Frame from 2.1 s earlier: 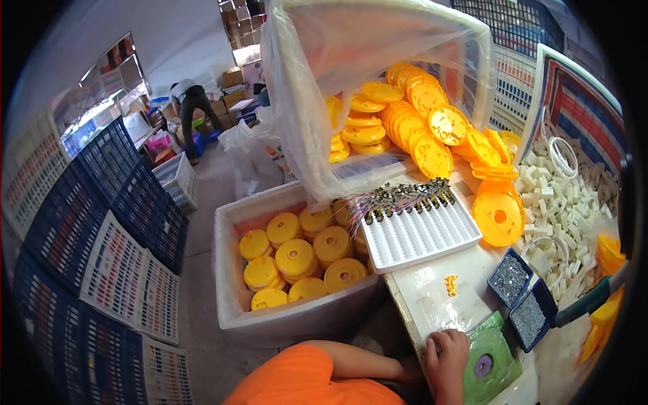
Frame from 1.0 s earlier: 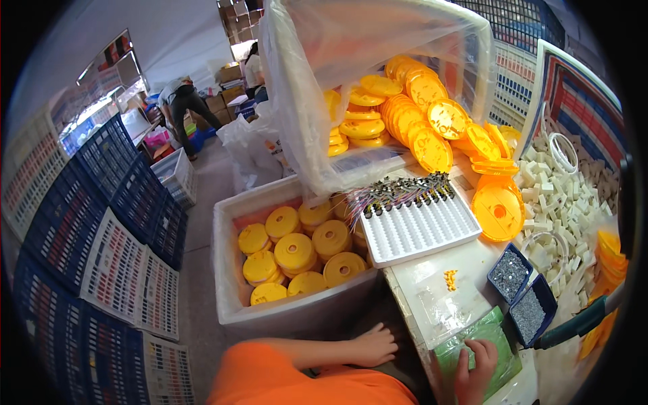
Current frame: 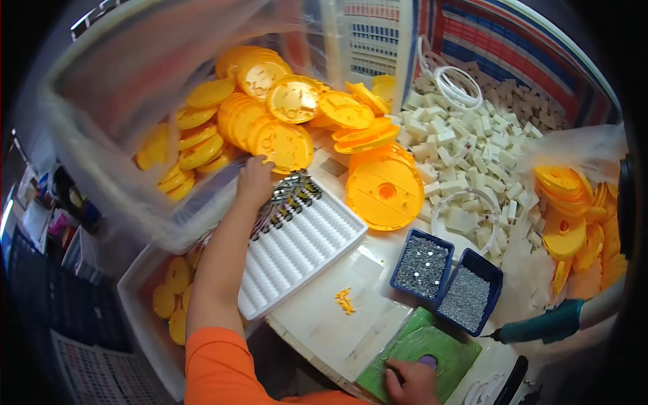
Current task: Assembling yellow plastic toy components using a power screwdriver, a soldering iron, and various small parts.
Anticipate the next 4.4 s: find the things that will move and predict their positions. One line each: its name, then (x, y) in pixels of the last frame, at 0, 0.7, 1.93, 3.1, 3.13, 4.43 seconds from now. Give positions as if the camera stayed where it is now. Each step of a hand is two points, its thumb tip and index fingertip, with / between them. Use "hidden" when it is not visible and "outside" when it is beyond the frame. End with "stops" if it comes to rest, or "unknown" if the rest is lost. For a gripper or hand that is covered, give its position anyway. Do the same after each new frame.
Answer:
yellow plastic disc housing: (285, 147) (292, 149) (424, 354) (422, 371) (422, 371) (417, 374)
left hand: (270, 179)/(272, 170) (266, 164)/(269, 154) (396, 396)/(398, 380) (382, 397)/(403, 383) (382, 395)/(404, 376) (406, 384)/(425, 356)
right hand: (391, 371)/(391, 363) (383, 373)/(384, 365) (500, 225)/(504, 213) (427, 394)/(432, 387) (432, 390)/(437, 384) (425, 382)/(429, 375)

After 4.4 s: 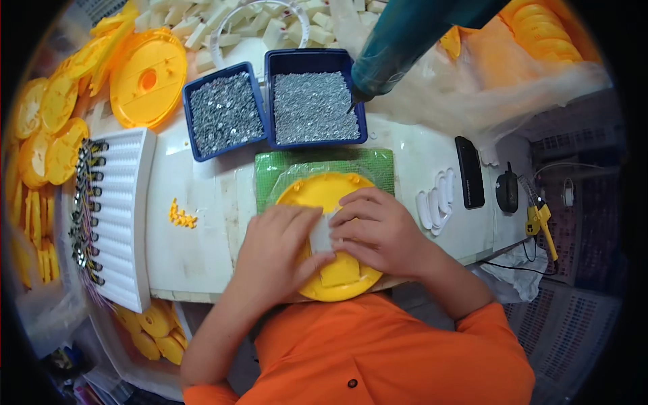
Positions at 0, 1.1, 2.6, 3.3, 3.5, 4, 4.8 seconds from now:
teal power screwdriver: (410, 32) (410, 32) (410, 32) (410, 32) (410, 32) (410, 32) (416, 85)
left hand: (325, 256)/(316, 211) (290, 117)/(280, 108) (306, 228)/(300, 221) (289, 113)/(287, 107) (284, 117)/(281, 112) (296, 210)/(292, 202) (319, 262)/(319, 237)
right hand: (344, 242)/(340, 233) (324, 116)/(327, 106) (359, 180)/(355, 170) (340, 111)/(341, 101) (357, 143)/(358, 134) (361, 254)/(361, 250) (497, 95)/(379, 24)

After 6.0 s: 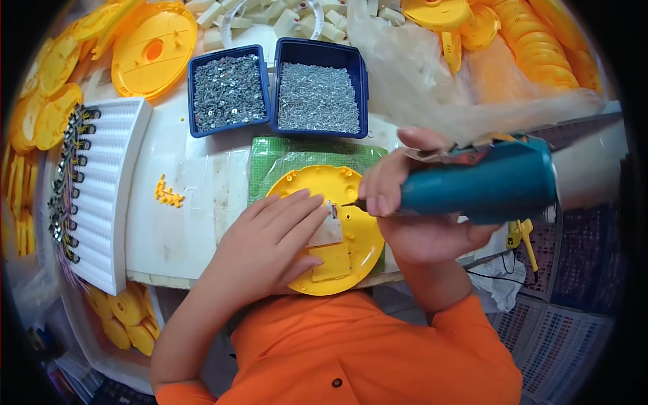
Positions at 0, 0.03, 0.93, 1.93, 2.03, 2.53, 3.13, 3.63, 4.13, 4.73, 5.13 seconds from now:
yellow plastic disc housing: (324, 230) (325, 229) (321, 229) (324, 228) (324, 228) (328, 227) (329, 216) (324, 213) (315, 211) (316, 210) (318, 216)
white plastic gearbox: (326, 227) (327, 226) (317, 224) (317, 224) (317, 224) (317, 224) (325, 216) (325, 220) (322, 217) (324, 211) (327, 215)
teal power screwdriver: (476, 184) (474, 180) (443, 178) (386, 261) (385, 283) (468, 179) (515, 80) stops
left hand: (322, 268)/(327, 209) (315, 273)/(320, 216) (310, 288)/(310, 244) (314, 288)/(301, 258) (315, 287)/(301, 258) (312, 280)/(295, 258) (86, 168)/(84, 167) (87, 160)/(88, 158) (86, 143)/(79, 140) (79, 149)/(79, 146) (84, 144)/(84, 141)
right hand: (522, 212)/(401, 120) (518, 206)/(395, 116) (485, 191)/(364, 134) (361, 254)/(339, 229) (336, 262)/(326, 247) (512, 216)/(414, 94) (352, 209)/(346, 191) (356, 196)/(351, 184) (350, 199)/(342, 188) stops

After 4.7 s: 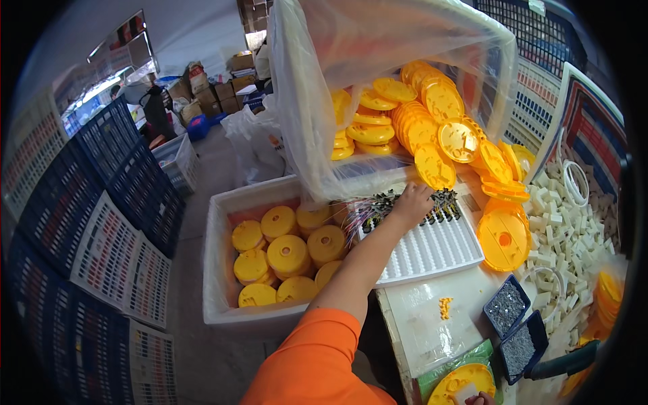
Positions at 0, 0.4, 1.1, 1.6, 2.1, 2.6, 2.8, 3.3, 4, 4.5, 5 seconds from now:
yellow plastic disc housing: (462, 391) (460, 393) (462, 397) (475, 391) stops
teal power screwdriver: (569, 360) (569, 360) (569, 360) (569, 360) (569, 360) (569, 360) (569, 360) (569, 360) (569, 360) (563, 368) (545, 377)
small speaker with wires and circuit board: hidden hidden hidden (445, 399) outside outside (476, 394) (460, 380) (464, 382) (464, 382) hidden
left hand: (426, 207)/(427, 206) (426, 207)/(428, 206) (462, 237)/(476, 232) (469, 389)/(478, 384) (463, 397)/(474, 396) (469, 393)/(483, 387) (464, 372)/(477, 363) (448, 362)/(456, 353) (498, 312)/(498, 307) (494, 316)/(495, 313) (451, 388)/(458, 385)
right hand: (479, 399)/(479, 393) (477, 400)/(477, 394) (466, 400)/(471, 390) (457, 399)/(443, 397) outside/(430, 402) outside outside/(470, 402) (446, 390)/(455, 385) unknown

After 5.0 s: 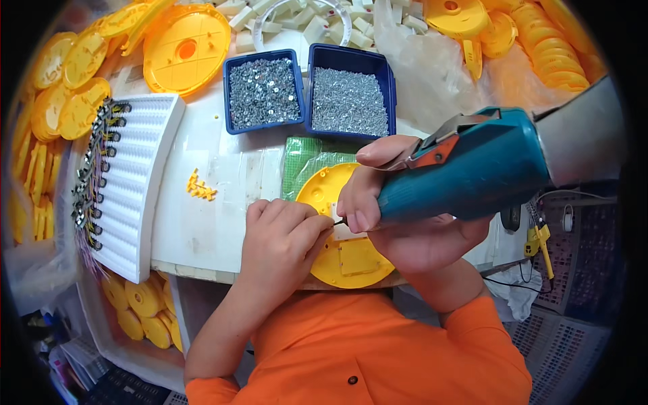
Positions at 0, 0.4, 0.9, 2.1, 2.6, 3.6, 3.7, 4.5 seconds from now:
teal power screwdriver: (461, 172) (454, 191) (451, 196) (410, 179) (466, 192) (457, 222) (456, 221) (443, 248)
left hand: (324, 233)/(325, 225) (325, 235)/(325, 229) (326, 236)/(323, 230) (326, 262)/(317, 254) (329, 253)/(314, 245) (334, 283)/(323, 222) (333, 284)/(322, 224) (326, 283)/(320, 226)
right hand: (504, 187)/(365, 134) (514, 203)/(364, 155) (519, 211)/(376, 147) (455, 195)/(337, 157) (509, 201)/(369, 158) (473, 225)/(370, 207) (475, 226)/(370, 205) (406, 244)/(336, 236)

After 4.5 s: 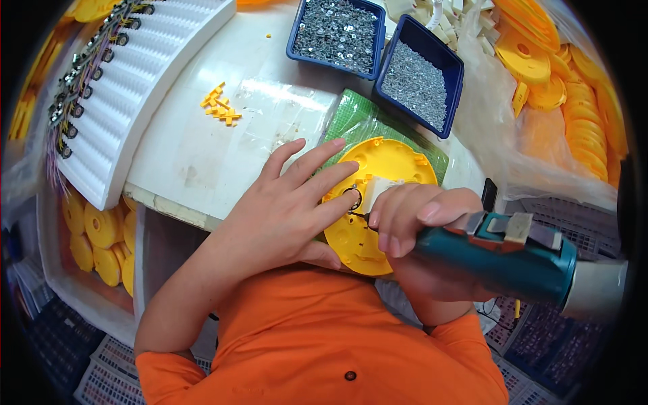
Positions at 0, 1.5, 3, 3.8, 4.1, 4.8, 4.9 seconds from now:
yellow plastic disc housing: (378, 204) (384, 205) (374, 176) stops
teal power screwdriver: (493, 258) (524, 86) stops
small speaker with wires and circuit board: (351, 198) (369, 197) (369, 197) (366, 168) (359, 165) (353, 163) (353, 163)
yellow soldering iron: (517, 308) (517, 308) (517, 280) (492, 269) (477, 268) (463, 261) (462, 260)
left hand: (335, 261)/(349, 197) (265, 200)/(283, 180) (316, 221)/(321, 217) (333, 223)/(341, 219) (335, 207)/(343, 202) (334, 200)/(338, 199) (334, 200)/(338, 199)
right hand: (488, 247)/(426, 218) (389, 240)/(395, 224) (512, 279)/(512, 276) (454, 274)/(463, 256) (445, 281)/(460, 259) (402, 283)/(428, 257) (401, 282)/(427, 258)

